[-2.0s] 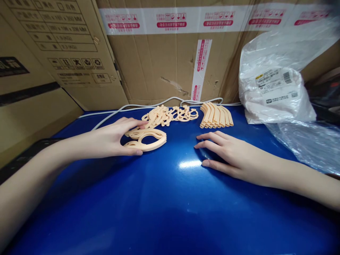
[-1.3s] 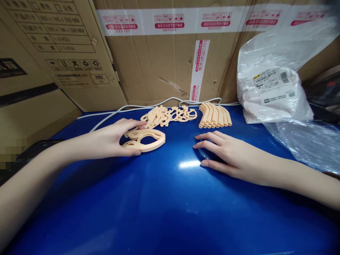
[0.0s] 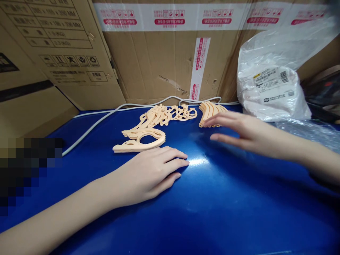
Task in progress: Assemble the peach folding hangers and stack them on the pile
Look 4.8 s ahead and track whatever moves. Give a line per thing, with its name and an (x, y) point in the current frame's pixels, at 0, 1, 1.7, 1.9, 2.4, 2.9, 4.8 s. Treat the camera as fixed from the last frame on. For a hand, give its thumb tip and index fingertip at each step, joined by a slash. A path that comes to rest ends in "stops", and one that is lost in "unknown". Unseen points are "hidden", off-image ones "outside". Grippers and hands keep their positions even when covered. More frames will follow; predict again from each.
right hand: (213, 140)/(203, 129) (221, 119)/(218, 118) (222, 117)/(220, 110) (220, 118)/(214, 107) (217, 108)/(217, 108) (213, 108)/(223, 105) (206, 106)/(217, 104)

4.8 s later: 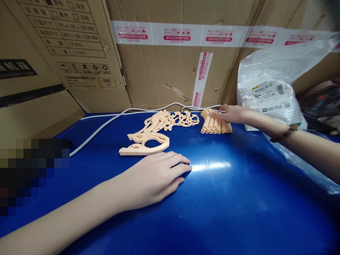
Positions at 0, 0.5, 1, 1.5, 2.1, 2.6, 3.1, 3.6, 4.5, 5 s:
peach curved hanger arm: (227, 125) (223, 110) (196, 165) (198, 171) (203, 169) (209, 172) (209, 173) (209, 173) (209, 174) (214, 175)
peach curved hanger arm: (224, 125) (220, 107) (193, 158) (194, 165) (200, 165) (215, 164) stops
peach hanger hook: hidden hidden hidden hidden hidden hidden hidden hidden (200, 126) (219, 148)
left hand: (183, 179)/(193, 173) (184, 179)/(192, 173) (188, 171)/(186, 156) (182, 174)/(178, 173) (184, 177)/(183, 168) (183, 177)/(186, 169) (183, 177)/(186, 168) (183, 177)/(186, 169) (183, 177)/(187, 168) (184, 170)/(182, 173)
right hand: (209, 114)/(219, 111) (217, 110)/(220, 113) (204, 170)/(195, 163) (201, 173)/(201, 173) (204, 175)/(212, 171) (204, 143)/(204, 139) (189, 118)/(188, 115) (189, 119)/(188, 117) (201, 127)/(190, 124) (213, 146)/(205, 142)

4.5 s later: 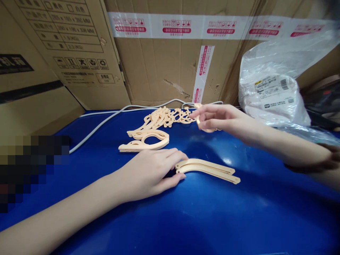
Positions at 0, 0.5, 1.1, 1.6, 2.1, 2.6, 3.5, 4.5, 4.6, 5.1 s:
peach curved hanger arm: (209, 170) (213, 172) (216, 170) (217, 171) (230, 166) (189, 149) (186, 149) (198, 154) stops
peach hanger hook: (200, 122) (218, 144) (211, 134) (212, 132) (213, 129) (216, 125) (211, 132) stops
left hand: (182, 174)/(186, 165) (183, 166)/(181, 170) (191, 168)/(183, 169) (196, 172)/(188, 166) (200, 158)/(194, 158) (183, 121)/(184, 131) (188, 152)/(184, 158) (199, 160)/(195, 157) (200, 161)/(195, 156) (197, 159)/(194, 152)
right hand: (201, 123)/(189, 120) (213, 142)/(205, 138) (207, 138)/(215, 147) (208, 132)/(208, 142) (209, 135)/(205, 138) (211, 134)/(209, 126) (207, 142)/(201, 139) (210, 148)/(207, 145) (210, 147)/(206, 147) (208, 147)/(205, 147)

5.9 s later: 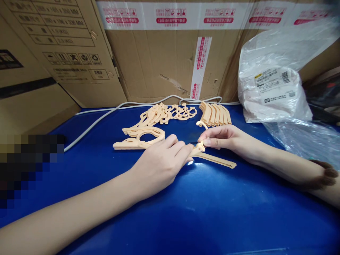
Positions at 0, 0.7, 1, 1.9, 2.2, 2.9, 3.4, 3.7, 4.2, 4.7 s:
peach curved hanger arm: (193, 152) (192, 151) (191, 151) (191, 154) (190, 155) (166, 170) (164, 169) (164, 168) (163, 169) (161, 172)
peach curved hanger arm: (210, 158) (210, 158) (210, 158) (210, 158) (210, 158) (197, 153) (199, 155) (197, 162) (206, 155) (209, 153)
peach hanger hook: (205, 128) (211, 125) (211, 125) (209, 128) (210, 127) (189, 127) (183, 127) (183, 127) (184, 127) (187, 130)
left hand: (192, 158)/(188, 151) (190, 156)/(187, 149) (191, 158)/(184, 154) (192, 161)/(185, 154) (191, 160)/(188, 152) (193, 149)/(191, 157) (188, 146)/(186, 150) (187, 146)/(187, 150) (187, 141)/(188, 147) (191, 146)/(193, 150)
right hand: (202, 144)/(198, 145) (203, 142)/(201, 144) (202, 142)/(201, 145) (201, 146)/(201, 150) (201, 147)/(199, 151) (201, 156)/(196, 154) (204, 150)/(200, 156) (197, 161)/(195, 157) (197, 160)/(201, 157) (199, 159)/(200, 154)

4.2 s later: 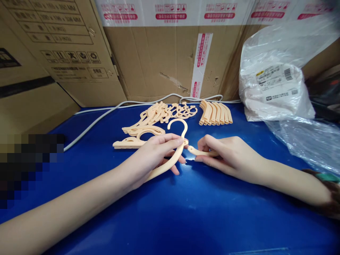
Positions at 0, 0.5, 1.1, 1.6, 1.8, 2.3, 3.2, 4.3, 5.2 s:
peach curved hanger arm: (164, 168) (162, 172) (161, 175) (161, 174) (162, 174) (163, 174) (164, 175) (175, 171) (193, 172)
peach curved hanger arm: (207, 154) (210, 152) (210, 156) (210, 157) (211, 159) (211, 160) (211, 160) (205, 144) (196, 136)
peach hanger hook: (184, 125) (188, 129) (188, 131) (189, 131) (191, 132) (192, 132) (193, 132) (195, 138) (191, 139)
left hand: (188, 140)/(188, 146) (192, 145)/(194, 149) (192, 150)/(199, 148) (192, 151)/(199, 150) (192, 151)/(201, 151) (192, 151)/(200, 153) (194, 152)/(196, 165) (198, 158)/(189, 171) (203, 179)/(195, 179)
right hand: (198, 159)/(202, 155) (200, 158)/(201, 153) (203, 162)/(202, 159) (201, 162)/(207, 165) (202, 163)/(204, 165) (203, 163)/(200, 163) (201, 162)/(201, 163) (199, 157)/(203, 147) (199, 150)/(200, 151)

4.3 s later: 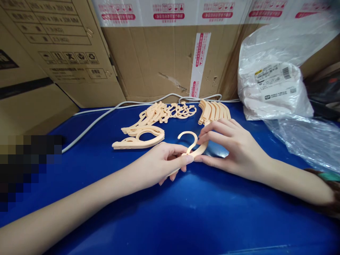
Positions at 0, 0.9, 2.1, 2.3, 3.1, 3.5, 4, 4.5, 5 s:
peach curved hanger arm: (174, 171) (191, 172) (196, 151) (197, 151) (192, 152) (198, 148) (196, 152) (197, 151) (199, 143)
peach curved hanger arm: (203, 144) (195, 136) (196, 134) (198, 134) (200, 134) (207, 125) (206, 133) (207, 132) (210, 125)
peach hanger hook: (193, 137) (189, 138) (199, 142) (199, 142) (199, 137) (203, 131) (201, 136) (202, 136) (204, 129)
small peach hanger clip: hidden hidden (142, 115) (142, 115) (142, 115) (142, 115) (142, 115) (134, 103) (184, 135)
left hand: (197, 158)/(188, 171) (201, 178)/(194, 178) (181, 153)/(187, 148) (182, 153)/(186, 150) (185, 147)/(180, 142) (141, 111)/(136, 112) (142, 119)/(138, 120) (137, 112)/(133, 116) (165, 141)/(174, 144)
right hand: (198, 157)/(201, 147) (198, 150)/(199, 150) (211, 135)/(205, 139) (210, 135)/(204, 135) (196, 155)/(198, 155) (198, 153)/(199, 151) (198, 156)/(199, 155) (199, 155)/(198, 153) (201, 147)/(200, 145)

